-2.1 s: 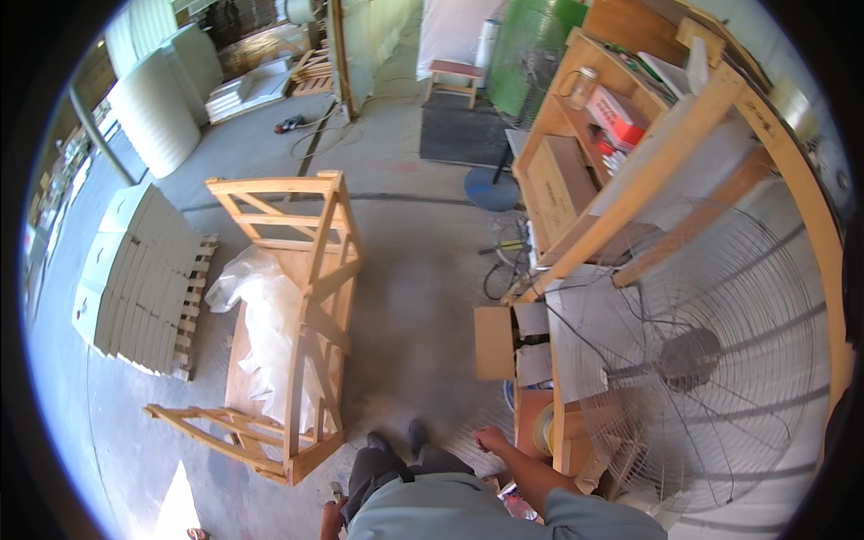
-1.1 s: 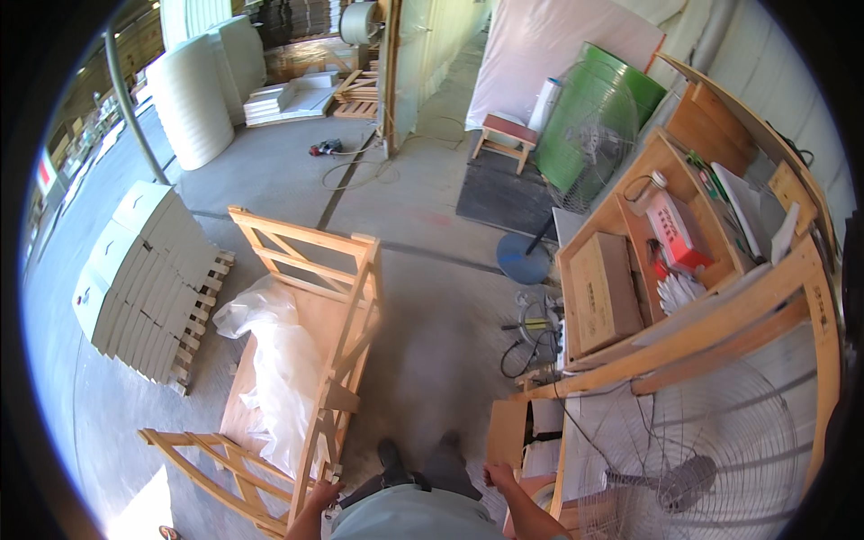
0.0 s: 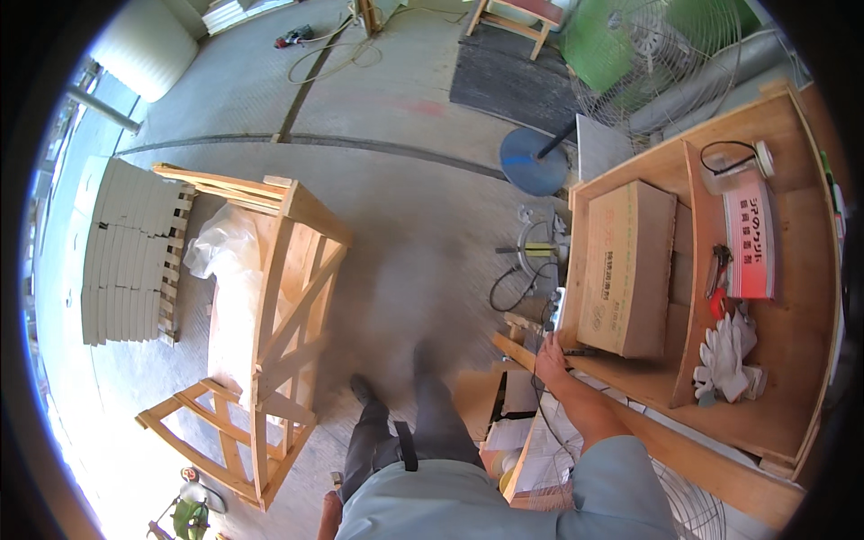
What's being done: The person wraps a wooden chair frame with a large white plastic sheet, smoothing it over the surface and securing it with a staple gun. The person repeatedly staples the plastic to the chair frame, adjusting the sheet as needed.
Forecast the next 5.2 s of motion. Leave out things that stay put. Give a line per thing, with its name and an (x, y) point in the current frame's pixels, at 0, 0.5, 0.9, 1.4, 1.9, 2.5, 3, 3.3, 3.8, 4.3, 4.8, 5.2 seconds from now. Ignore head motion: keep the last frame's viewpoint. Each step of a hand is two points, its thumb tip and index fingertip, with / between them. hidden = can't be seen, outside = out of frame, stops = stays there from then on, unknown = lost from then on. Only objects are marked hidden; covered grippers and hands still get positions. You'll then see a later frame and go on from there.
large white plastic sheet: (235, 290) (235, 290) (235, 290) (235, 290) (235, 290) (235, 290) (235, 290) (235, 290) (235, 290) (235, 290) (235, 290) (264, 327)
metal staple gun: (336, 481) (353, 483) (354, 480) (305, 463) (290, 480) (267, 492) (272, 497) (264, 487) (250, 441) (247, 436) (249, 444) (246, 451)
left hand: (347, 494)/(341, 496) (364, 493)/(359, 497) (363, 483)/(363, 490) (315, 474)/(314, 468) (298, 496)/(293, 488) (274, 506)/(265, 497) outside/(268, 534) outside (249, 533)/(252, 527) (218, 486)/(223, 482) (241, 413)/(244, 409) (288, 401)/(295, 388)
right hand: (538, 358)/(544, 344) (537, 361)/(540, 346) (430, 387)/(434, 375) (316, 469)/(325, 463) (293, 488)/(307, 478) (270, 482)/(275, 483) (266, 494)/(270, 491) (263, 486)/(262, 483) (247, 440)/(251, 439) (247, 446)/(252, 442) (250, 451)/(250, 447) (249, 458)/(246, 448)

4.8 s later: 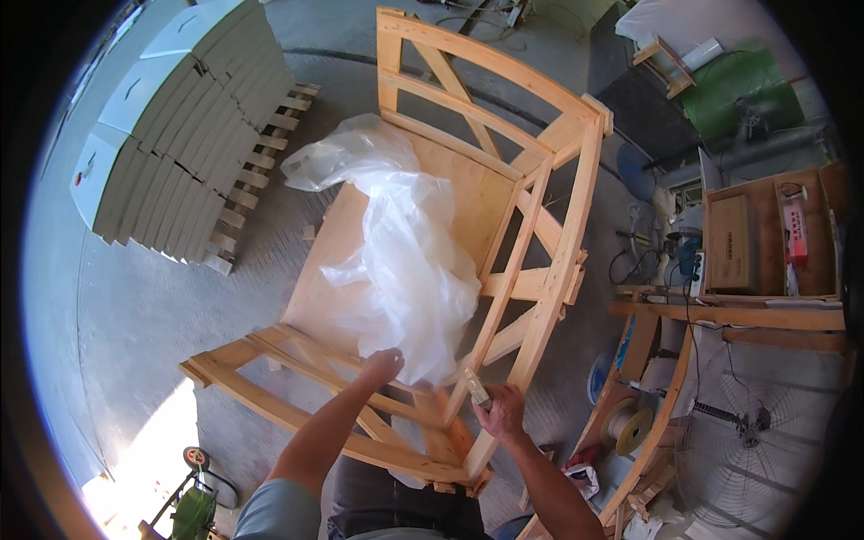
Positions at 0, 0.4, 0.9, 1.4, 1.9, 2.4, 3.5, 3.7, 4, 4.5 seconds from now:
large white plastic sheet: (402, 250) (409, 259) (399, 265) (303, 148) (261, 254) (305, 353) (345, 334) (342, 347) (352, 355) (369, 356)
metal staple gun: (478, 390) (472, 401) (469, 395) (466, 383) (468, 376) (421, 459) (493, 445) (475, 489) (475, 506) (499, 473)
left hand: (402, 360)/(401, 356) (438, 352)/(447, 335) (339, 323)/(333, 325) unknown
right hand: (478, 401)/(483, 392) (475, 412)/(480, 395) (472, 407)/(479, 393) (469, 394)/(474, 388) (462, 394)/(466, 390) (411, 441)/(395, 447) (491, 449)/(488, 433) (477, 494)/(483, 469) (477, 515)/(481, 492) (503, 474)/(498, 452)

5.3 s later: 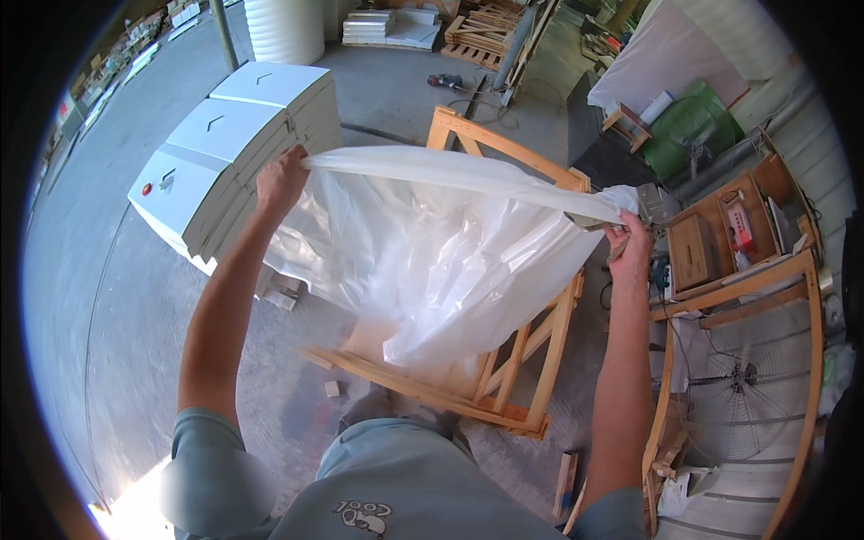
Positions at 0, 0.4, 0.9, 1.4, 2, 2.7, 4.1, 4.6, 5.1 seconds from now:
large white plastic sheet: (425, 243) (412, 260) (409, 315) (445, 305) (436, 310) (444, 346) (461, 356) (457, 345) (462, 374)
metal staple gun: (624, 213) (602, 302) (590, 424) (577, 390) (591, 406) (575, 486) (588, 455) (441, 349) (460, 397)
left hand: (303, 164)/(302, 157) (294, 231)/(303, 223) (331, 383)/(333, 383) (330, 274)/(330, 274) (309, 336)/(319, 329) (339, 412)/(351, 406) (359, 455)/(354, 436) (379, 326)/(371, 324) (399, 387)/(392, 382)
right hand: (627, 210)/(624, 203) (595, 306)/(602, 297) (576, 424)/(585, 416) (586, 384)/(587, 383) (591, 398)/(596, 397) (571, 481)/(578, 481) (584, 465)/(598, 458) (447, 355)/(449, 356) (465, 400)/(468, 402)

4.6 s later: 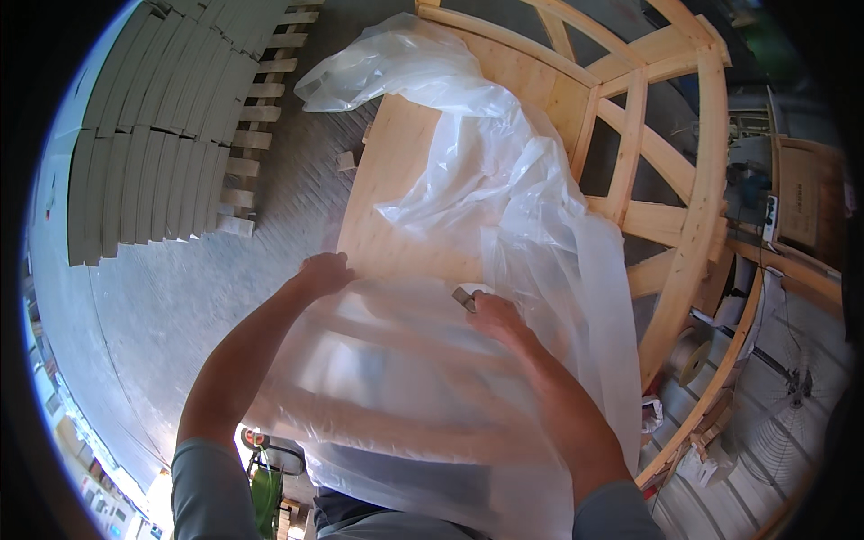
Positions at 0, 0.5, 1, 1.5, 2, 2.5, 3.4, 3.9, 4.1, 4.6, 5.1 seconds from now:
large white plastic sheet: (493, 297) (497, 298) (501, 292) (500, 288) (500, 282) (491, 274) (532, 290) (535, 304) (530, 296) (549, 281) (550, 315)
metal staple gun: (466, 300) (493, 330) (459, 318) (422, 315) (377, 294) (357, 295) (518, 314) (530, 291) (555, 244) (576, 240) (502, 348)
left hand: (355, 276)/(344, 267) (409, 327)/(400, 313) (389, 305)/(380, 297) (358, 311)/(349, 295) (339, 291)/(328, 283) (336, 294)/(330, 289) (397, 308)/(392, 300) (521, 379)/(515, 364) (518, 377)/(508, 361) (536, 396)/(531, 383) (535, 412)/(537, 394)
right hand: (475, 314)/(480, 310) (501, 337)/(504, 338) (466, 324)/(468, 322) (428, 321)/(431, 317) (369, 285)/(375, 293) (346, 285)/(356, 295) (512, 313)/(512, 317) (526, 289)/(534, 291) (552, 239)/(565, 234) (564, 242)/(577, 233) (508, 352)/(510, 354)

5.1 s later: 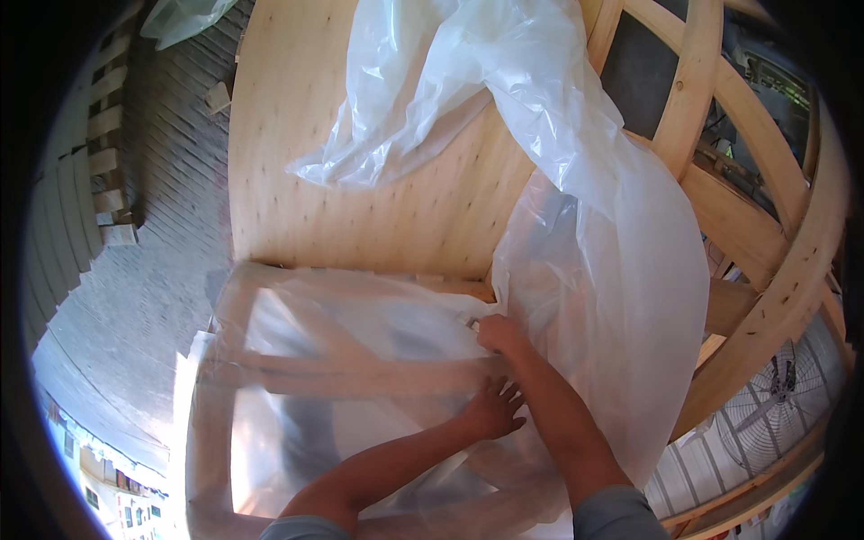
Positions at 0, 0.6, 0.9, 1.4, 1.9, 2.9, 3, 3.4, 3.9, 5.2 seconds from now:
large white plastic sheet: (540, 283) (529, 280) (536, 282) (549, 278) (548, 280) (532, 271) (531, 270) (530, 278) (535, 275) (549, 419)
metal staple gun: (475, 325) (479, 247) (484, 271) (497, 297) (502, 314) (479, 296) (461, 284) (392, 302) (457, 260) (484, 518)
left hand: (522, 420)/(523, 392) (523, 430)/(524, 408) (498, 364)/(486, 339) (498, 383)/(487, 356) (498, 391)/(490, 361) (498, 387)/(490, 360) (498, 386)/(490, 360) (498, 381)/(494, 366) (504, 388)/(499, 365) (198, 496)/(201, 465)
right hand: (485, 333)/(486, 331) (484, 263)/(491, 260) (482, 284)/(494, 281) (488, 289)/(499, 298) (489, 300)/(498, 304) (469, 284)/(475, 294) (445, 277)/(457, 287) (374, 285)/(384, 293) (446, 248)/(452, 263) (483, 525)/(486, 515)

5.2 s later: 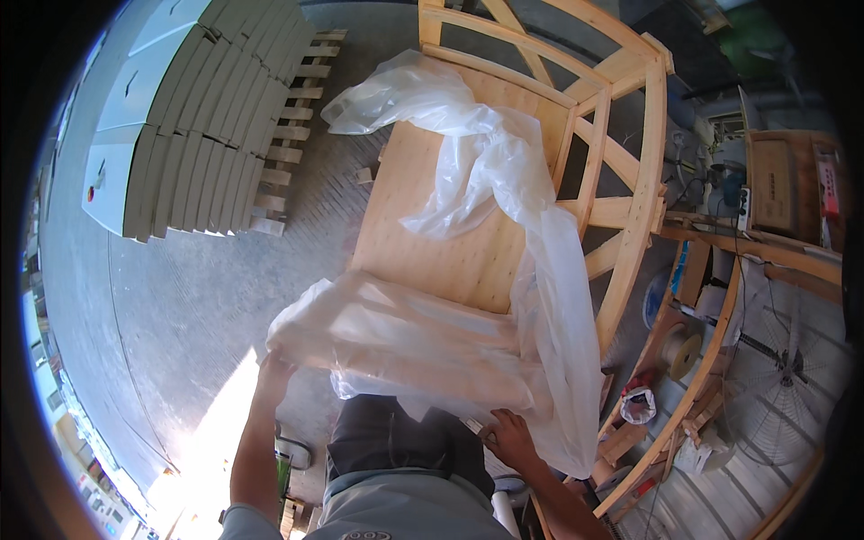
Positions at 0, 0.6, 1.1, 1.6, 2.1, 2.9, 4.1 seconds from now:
large white plastic sheet: (520, 310) (524, 331) (525, 347) (511, 340) (499, 314) (475, 260) (465, 249)
metal staple gun: (486, 432) (496, 463) (516, 515) (510, 512) (519, 468) (328, 328) (361, 298)
left hand: (279, 349)/(288, 344) (262, 352)/(276, 353) (256, 348)/(265, 352) (268, 362)/(273, 371) (284, 353)/(287, 347) (291, 354)/(293, 347) (287, 364)/(288, 359)
right hand: (485, 440)/(488, 430) (511, 478)/(516, 468) (527, 528)/(526, 522) (520, 521)/(517, 518) (526, 477)/(531, 463) (308, 316)/(334, 330) (348, 287)/(358, 297)

